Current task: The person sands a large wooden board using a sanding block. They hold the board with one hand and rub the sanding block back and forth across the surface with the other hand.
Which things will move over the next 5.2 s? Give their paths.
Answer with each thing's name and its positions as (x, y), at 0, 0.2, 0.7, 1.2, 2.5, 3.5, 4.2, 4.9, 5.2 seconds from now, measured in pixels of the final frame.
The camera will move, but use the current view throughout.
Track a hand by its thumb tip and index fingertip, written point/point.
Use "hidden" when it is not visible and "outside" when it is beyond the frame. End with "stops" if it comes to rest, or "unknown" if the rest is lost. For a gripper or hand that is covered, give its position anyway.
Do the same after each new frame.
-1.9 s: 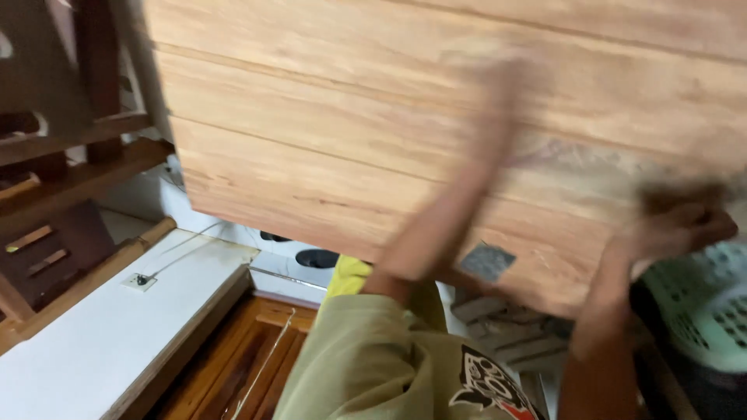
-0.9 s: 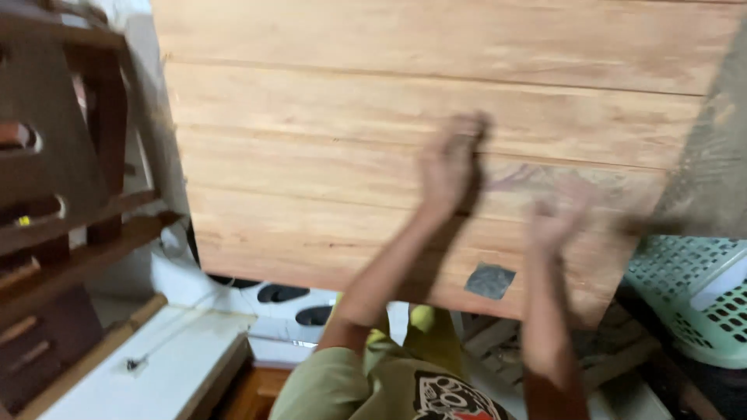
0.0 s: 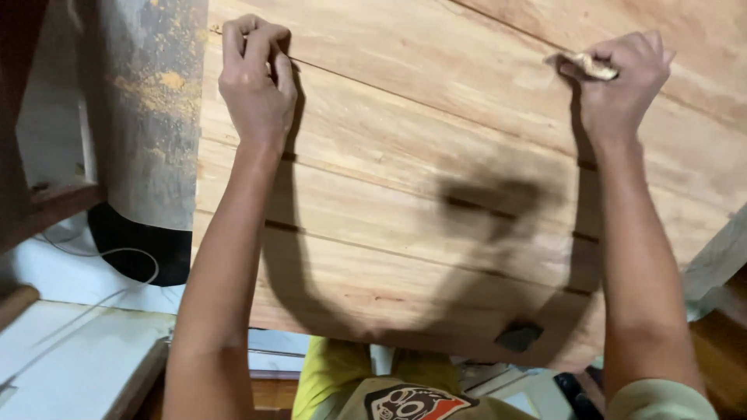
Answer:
folded tan sandpaper: (587, 65) (570, 65) (514, 46) (555, 59) hidden hidden hidden (544, 93) (734, 161)
left hand: (268, 53)/(282, 39) (265, 47)/(281, 33) (269, 42)/(279, 29) (273, 45)/(283, 34) (238, 24)/(208, 13) (249, 33)/(200, 7) (263, 51)/(218, 20) (238, 57)/(256, 82) unknown
right hand: (556, 57)/(582, 61) (575, 38)/(577, 59) (495, 22)/(515, 45) (531, 29)/(554, 58) unknown

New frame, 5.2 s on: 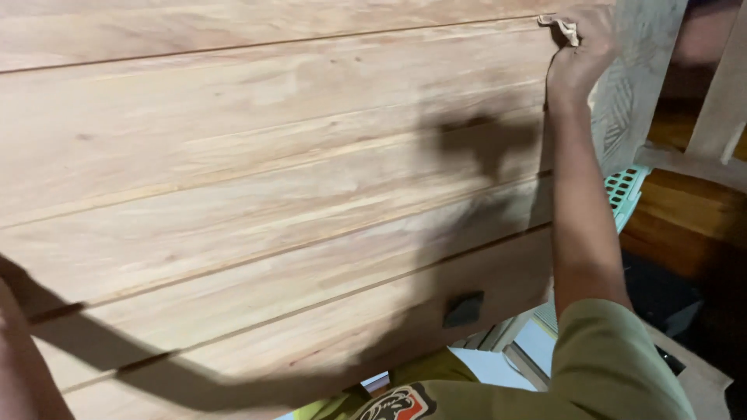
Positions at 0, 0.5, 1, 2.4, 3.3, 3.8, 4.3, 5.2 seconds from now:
folded tan sandpaper: (561, 28) (435, 132) (439, 214) (415, 191) (514, 178) (532, 170) (525, 172) (510, 175)
right hand: (561, 28)/(550, 16) (419, 130)/(413, 140) (428, 192)/(426, 206) (411, 192)/(415, 179) (531, 166)/(507, 176) (543, 182)/(542, 156) (428, 202)/(438, 212) (517, 173)/(526, 172)

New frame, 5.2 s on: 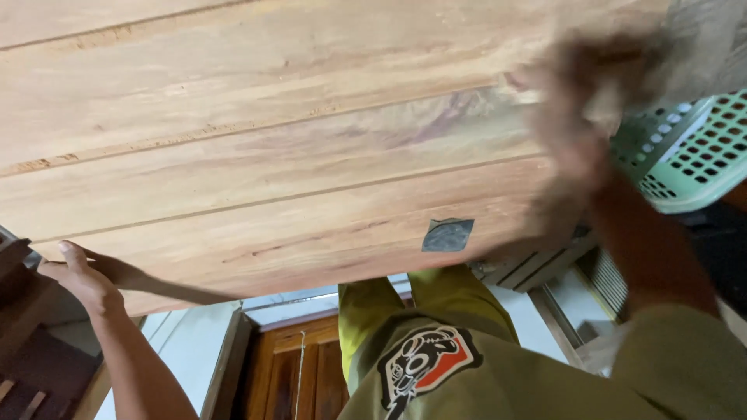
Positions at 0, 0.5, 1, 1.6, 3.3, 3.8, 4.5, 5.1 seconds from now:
folded tan sandpaper: (517, 86) (552, 91) (439, 117) (61, 179) hidden outside (123, 168) (301, 137)
left hand: (65, 244)/(47, 263) (65, 247)/(53, 261) (67, 249)/(52, 257) (40, 263)/(38, 272) (27, 270)/(28, 276) (28, 274)/(31, 280) (7, 279)/(22, 279) (40, 265)/(45, 270)
right hand: (530, 84)/(538, 81) (550, 80)/(530, 79) (428, 101)/(434, 105) (50, 176)/(54, 174) unknown

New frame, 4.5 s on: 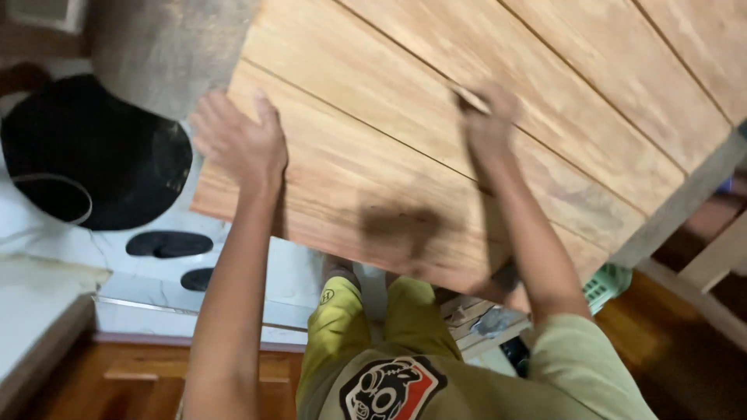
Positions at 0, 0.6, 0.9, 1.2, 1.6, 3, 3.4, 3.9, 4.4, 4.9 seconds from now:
folded tan sandpaper: (472, 100) (550, 160) (612, 192) (615, 205) hidden (631, 216) (615, 208) (638, 223) (618, 205) (663, 226)
left hand: (255, 95)/(233, 102) (263, 105)/(248, 111) (322, 129)/(278, 119) (452, 152)/(412, 127) (464, 158)/(408, 124) (454, 159)/(428, 149) (459, 164)/(426, 134) (460, 165)/(419, 133) (450, 162)/(410, 135) (458, 160)/(419, 133)
right hand: (457, 92)/(457, 90) (536, 152)/(546, 148) (599, 193)/(602, 187) (609, 205)/(613, 199) (647, 215)/(646, 205) (638, 210)/(637, 216) (624, 198)/(622, 213) (654, 212)/(646, 233) (621, 199)/(620, 208) (667, 225)/(672, 221)

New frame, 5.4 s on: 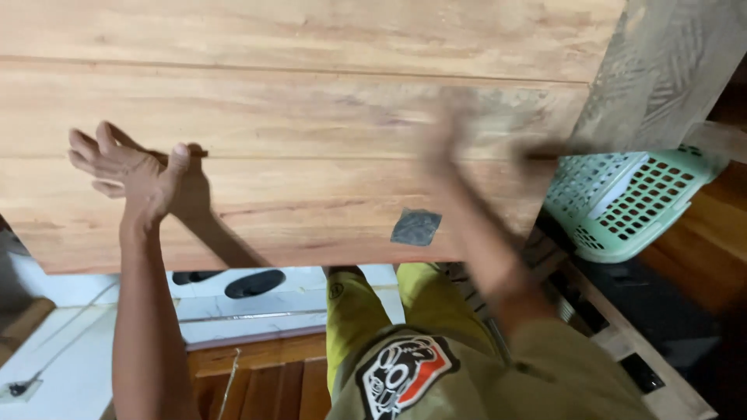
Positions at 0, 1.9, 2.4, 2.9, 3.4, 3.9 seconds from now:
folded tan sandpaper: hidden (325, 74) (263, 106) (344, 117) (450, 132) (557, 148)
left hand: (186, 143)/(102, 128) (212, 172)/(103, 128) stops
right hand: (430, 107)/(428, 100) (354, 72)/(357, 59) (302, 98)/(291, 87) (389, 121)/(394, 112) (456, 146)/(450, 137) (558, 136)/(556, 141)

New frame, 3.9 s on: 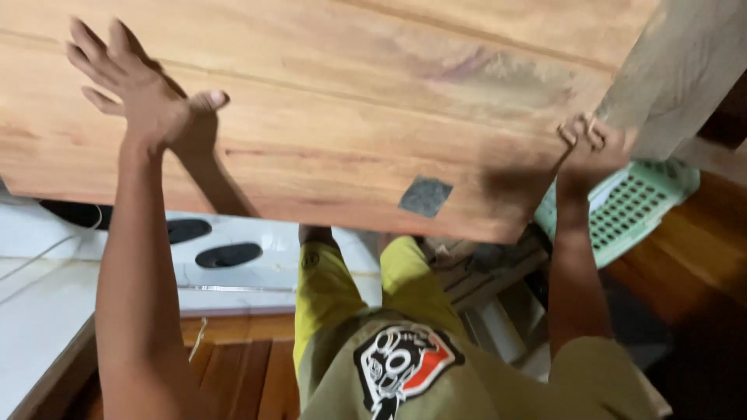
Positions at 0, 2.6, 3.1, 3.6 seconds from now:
folded tan sandpaper: (580, 131) (552, 148) (371, 110) (305, 93)
right hand: (583, 119)/(581, 124) (540, 139)/(547, 145) (379, 104)/(374, 107) (323, 80)/(328, 94)

